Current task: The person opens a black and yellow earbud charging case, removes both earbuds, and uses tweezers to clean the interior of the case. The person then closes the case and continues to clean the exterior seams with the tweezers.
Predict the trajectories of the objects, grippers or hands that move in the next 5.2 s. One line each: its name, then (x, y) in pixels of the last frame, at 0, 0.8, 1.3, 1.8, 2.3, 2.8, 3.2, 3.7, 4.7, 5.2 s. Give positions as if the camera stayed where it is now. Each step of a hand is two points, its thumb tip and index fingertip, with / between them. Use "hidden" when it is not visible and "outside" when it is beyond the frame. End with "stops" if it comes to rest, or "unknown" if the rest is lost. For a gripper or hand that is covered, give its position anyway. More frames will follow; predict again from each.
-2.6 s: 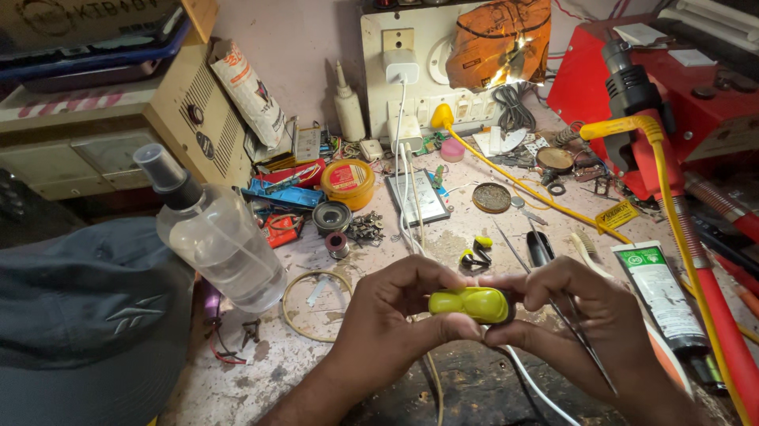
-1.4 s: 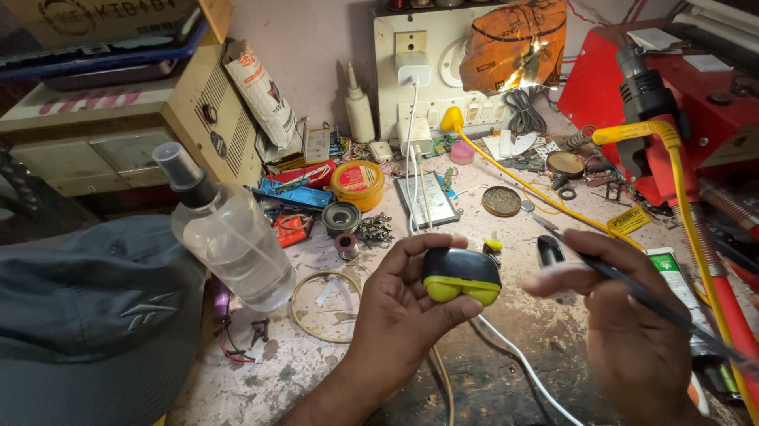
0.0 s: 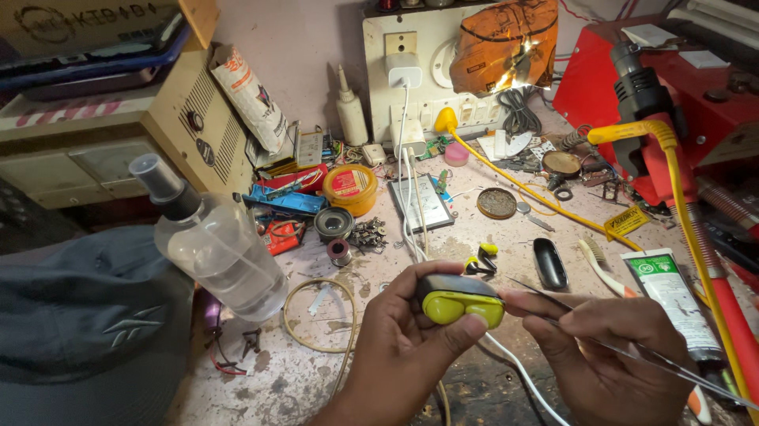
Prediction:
black and yellow earbud charging case: (460, 301) (456, 302) (453, 303) (454, 306) (455, 306) (453, 303) (460, 308) (462, 310) (473, 317) (465, 327)
long metal tweezers: (629, 349) (619, 343) (601, 358) (603, 359) (597, 348) (541, 365) (618, 365) (582, 371) (627, 323) (612, 333)
left hand: (478, 322)/(463, 271) (474, 318)/(462, 272) (471, 317)/(458, 276) (476, 320)/(459, 279) (476, 320)/(456, 282) (475, 321)/(457, 278) (479, 327)/(467, 280) (482, 331)/(468, 285) (492, 351)/(491, 279) (475, 355)/(474, 289)
right hand: (532, 320)/(577, 312) (529, 327)/(566, 326) (518, 331)/(558, 329) (515, 327)/(554, 326) (507, 328)/(535, 325) (515, 352)/(527, 358) (514, 334)/(554, 327) (507, 325)/(543, 336) (520, 336)/(545, 322) (508, 350)/(533, 333)

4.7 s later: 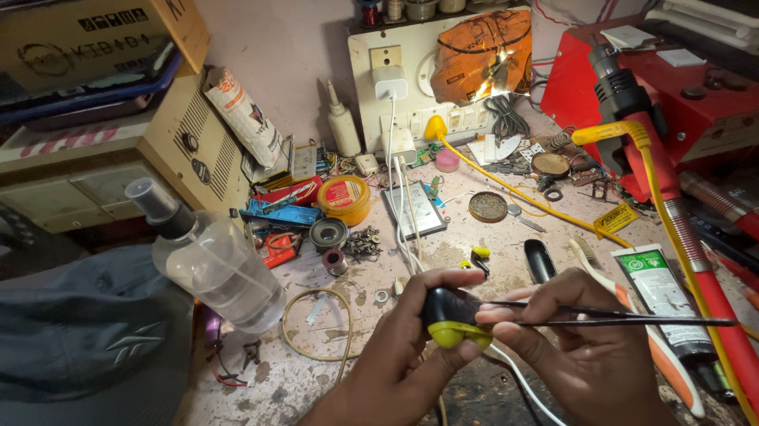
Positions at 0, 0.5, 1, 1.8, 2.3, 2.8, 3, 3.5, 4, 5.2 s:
black and yellow earbud charging case: (457, 317) (449, 327) (453, 343) (454, 317) (456, 321) (459, 323) (458, 322) (462, 326) (459, 328) (449, 332)
long metal tweezers: (607, 317) (592, 327) (597, 343) (581, 351) (586, 367) (578, 372) (560, 373) (607, 345) (615, 328) (582, 306)
left hand: (476, 350)/(474, 280) (458, 354)/(458, 291) (438, 339)/(467, 302) (434, 315)/(459, 282) (442, 324)/(467, 296) (427, 308)/(463, 289) (430, 311)/(465, 289) (451, 333)/(471, 298) (450, 340)/(468, 301) (439, 348)/(463, 306)
right hand: (507, 334)/(530, 319) (495, 348)/(518, 330) (504, 358)/(531, 345) (501, 335)/(531, 325) (493, 331)/(524, 333) (505, 337)/(535, 346) (499, 347)/(530, 351) (513, 335)/(533, 332) (510, 338)/(535, 332) (494, 338)/(514, 327)

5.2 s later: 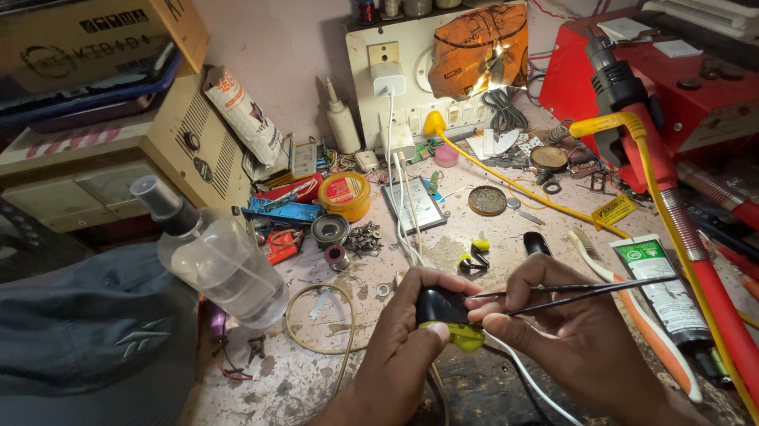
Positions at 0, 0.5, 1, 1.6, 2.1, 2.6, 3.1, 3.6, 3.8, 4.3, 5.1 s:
black and yellow earbud charging case: (448, 318) (441, 313) (426, 302) (433, 299) (437, 298) (422, 299) (428, 303) (475, 311) (466, 309) (433, 295) (437, 303)
long metal tweezers: (578, 292) (577, 314) (548, 363) (574, 355) (570, 329) (578, 315) (554, 307) (592, 298) (591, 308) (580, 337) (565, 351)
left hand: (439, 334)/(462, 293) (429, 320)/(456, 286) (410, 316)/(434, 269) (420, 309)/(438, 264) (453, 309)/(442, 268) (421, 274)/(437, 286) (409, 271)/(440, 289) (468, 327)/(466, 285) (480, 344)/(459, 261) (432, 295)/(431, 265) (430, 296)/(434, 277)
right hand: (492, 325)/(512, 314) (489, 326)/(510, 312) (490, 346)/(530, 351) (498, 324)/(534, 326) (497, 312)/(526, 307) (494, 313)/(519, 300) (478, 319)/(502, 288) (506, 287)/(529, 267) (505, 290)/(530, 276) (505, 321)/(532, 307) (488, 318)/(512, 320)

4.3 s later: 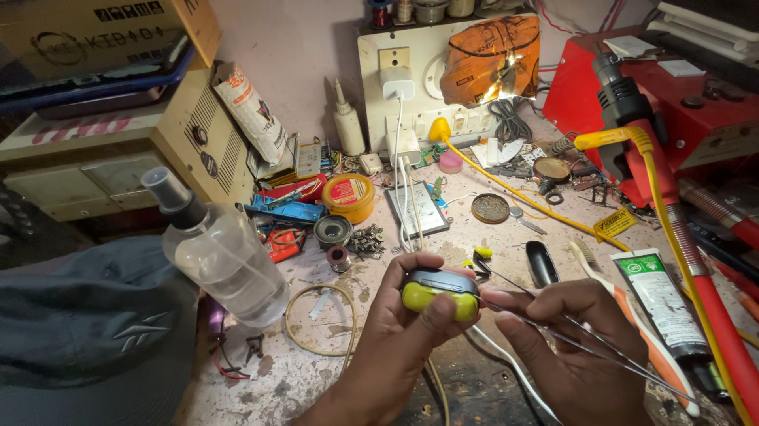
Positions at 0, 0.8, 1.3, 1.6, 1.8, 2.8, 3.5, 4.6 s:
black and yellow earbud charging case: (441, 295) (444, 303) (445, 314) (449, 316) (453, 316) (448, 323) (448, 326) (454, 303)
long metal tweezers: (586, 341) (572, 353) (579, 341) (616, 331) (620, 333) (584, 356) (583, 348) (623, 333)
left hand: (442, 294)/(439, 265) (438, 296)/(441, 278) (447, 333)/(443, 280) (446, 321)/(454, 277) (437, 293)/(459, 268) (409, 278)/(454, 289) (410, 282)/(453, 289) (422, 287)/(438, 262)
right hand: (511, 324)/(539, 310) (495, 319)/(520, 322) (500, 323)/(524, 325) (515, 323)/(542, 319) (520, 321)/(550, 316) (499, 330)/(527, 332) (501, 330)/(529, 331) (522, 321)/(552, 307)

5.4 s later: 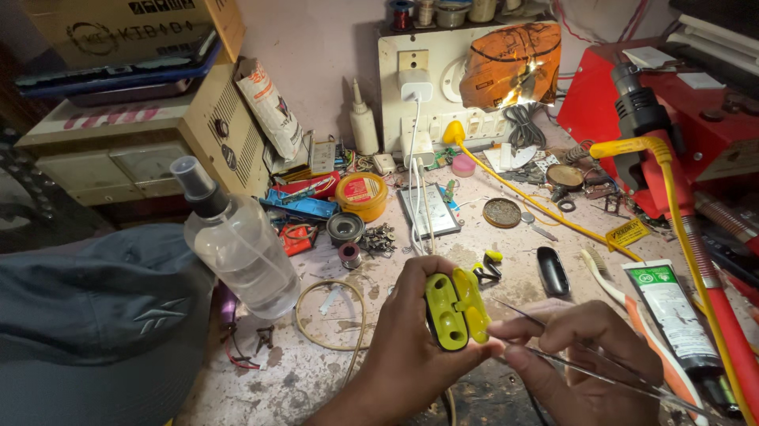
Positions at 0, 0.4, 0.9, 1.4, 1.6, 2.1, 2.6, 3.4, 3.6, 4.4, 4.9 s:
black and yellow earbud charging case: (454, 309) (472, 318) (458, 337) (456, 343) (457, 350) (455, 335) (452, 336) (449, 311) (448, 313) (451, 320) (477, 330)
long metal tweezers: (611, 367) (634, 345) (601, 381) (580, 377) (576, 382) (498, 377) (487, 383) (575, 355) (578, 351) (560, 345) (622, 313)
left hand: (499, 349)/(449, 272) (498, 382)/(480, 282) (418, 274)/(489, 313) (432, 281)/(488, 315) (438, 287)/(489, 324) (420, 282)/(482, 307) (412, 285)/(474, 303) (421, 277)/(449, 283) (420, 276)/(448, 280) (422, 281)/(455, 285) (443, 287)/(476, 277)
right hand: (508, 351)/(546, 344) (542, 341)/(572, 304) (495, 366)/(513, 358) (482, 368)/(505, 365) (478, 376)/(500, 371) (461, 378)/(482, 380) (462, 397)/(470, 392) (483, 348)/(503, 336) (491, 344)/(509, 331) (476, 355)/(491, 349) (537, 305)/(556, 293)

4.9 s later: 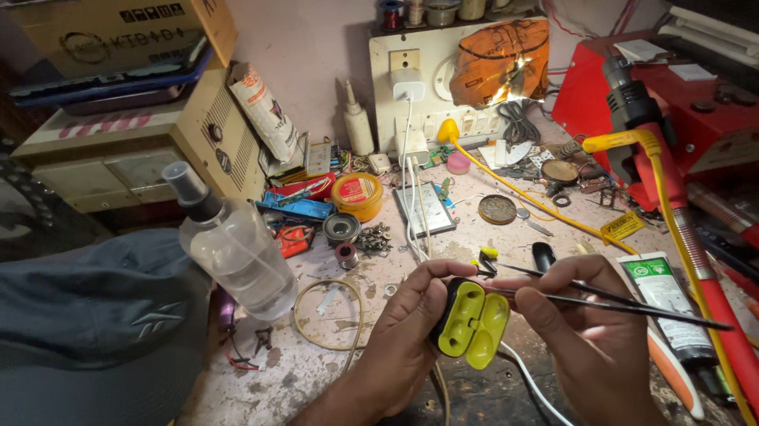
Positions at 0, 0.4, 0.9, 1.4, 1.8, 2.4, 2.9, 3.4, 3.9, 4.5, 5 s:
black and yellow earbud charging case: (470, 323) (463, 334) (468, 337) (452, 335) (449, 337) (441, 339) (440, 350) (433, 344) (435, 346) (440, 347) (441, 350)
long metal tweezers: (611, 302) (608, 332) (572, 362) (603, 333) (598, 328) (582, 337) (553, 334) (547, 375) (543, 377) (588, 357) (599, 324)
left hand: (436, 282)/(468, 271) (436, 283)/(474, 290) (444, 294)/(473, 300) (428, 281)/(460, 296) (436, 296)/(464, 295) (404, 262)/(456, 309) (405, 265)/(454, 325) (379, 256)/(452, 313) (376, 255)/(455, 316) (379, 264)/(457, 308) (381, 271)/(464, 313)
right hand: (529, 297)/(547, 284) (514, 321)/(537, 312) (501, 327)/(526, 331) (506, 330)/(537, 305) (507, 338)/(526, 315) (498, 346)/(508, 327) (484, 352)/(486, 346) (476, 357)/(484, 354) (478, 364)/(495, 359) (507, 352)/(519, 341) (518, 329)/(538, 314)

